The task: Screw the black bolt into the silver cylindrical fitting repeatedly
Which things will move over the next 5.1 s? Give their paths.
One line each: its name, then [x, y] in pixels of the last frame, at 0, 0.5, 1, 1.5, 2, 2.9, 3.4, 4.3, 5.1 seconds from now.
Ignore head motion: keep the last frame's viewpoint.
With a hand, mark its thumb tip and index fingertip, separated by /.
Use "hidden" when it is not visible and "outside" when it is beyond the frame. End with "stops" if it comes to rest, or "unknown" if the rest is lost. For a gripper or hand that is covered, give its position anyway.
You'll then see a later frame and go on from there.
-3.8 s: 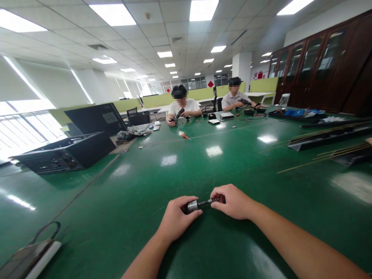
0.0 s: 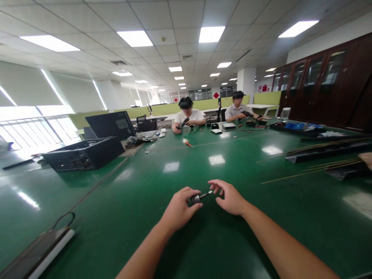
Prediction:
black bolt: [205, 195] [211, 204] [211, 201] [211, 199] [211, 199] [210, 198] stops
right hand: [217, 200]/[208, 185] [211, 211]/[206, 202] [208, 206]/[206, 204] [209, 204]/[207, 202] [208, 203]/[208, 202] [209, 202]/[209, 200] [210, 201]/[209, 199] stops

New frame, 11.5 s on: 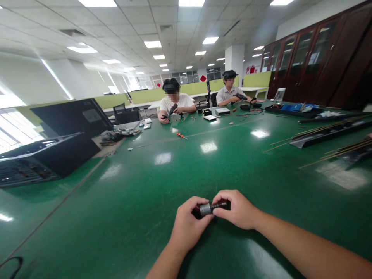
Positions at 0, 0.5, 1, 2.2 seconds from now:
right hand: [214, 213]/[213, 209] [216, 210]/[214, 208] [216, 208]/[215, 207] [218, 203]/[215, 201]

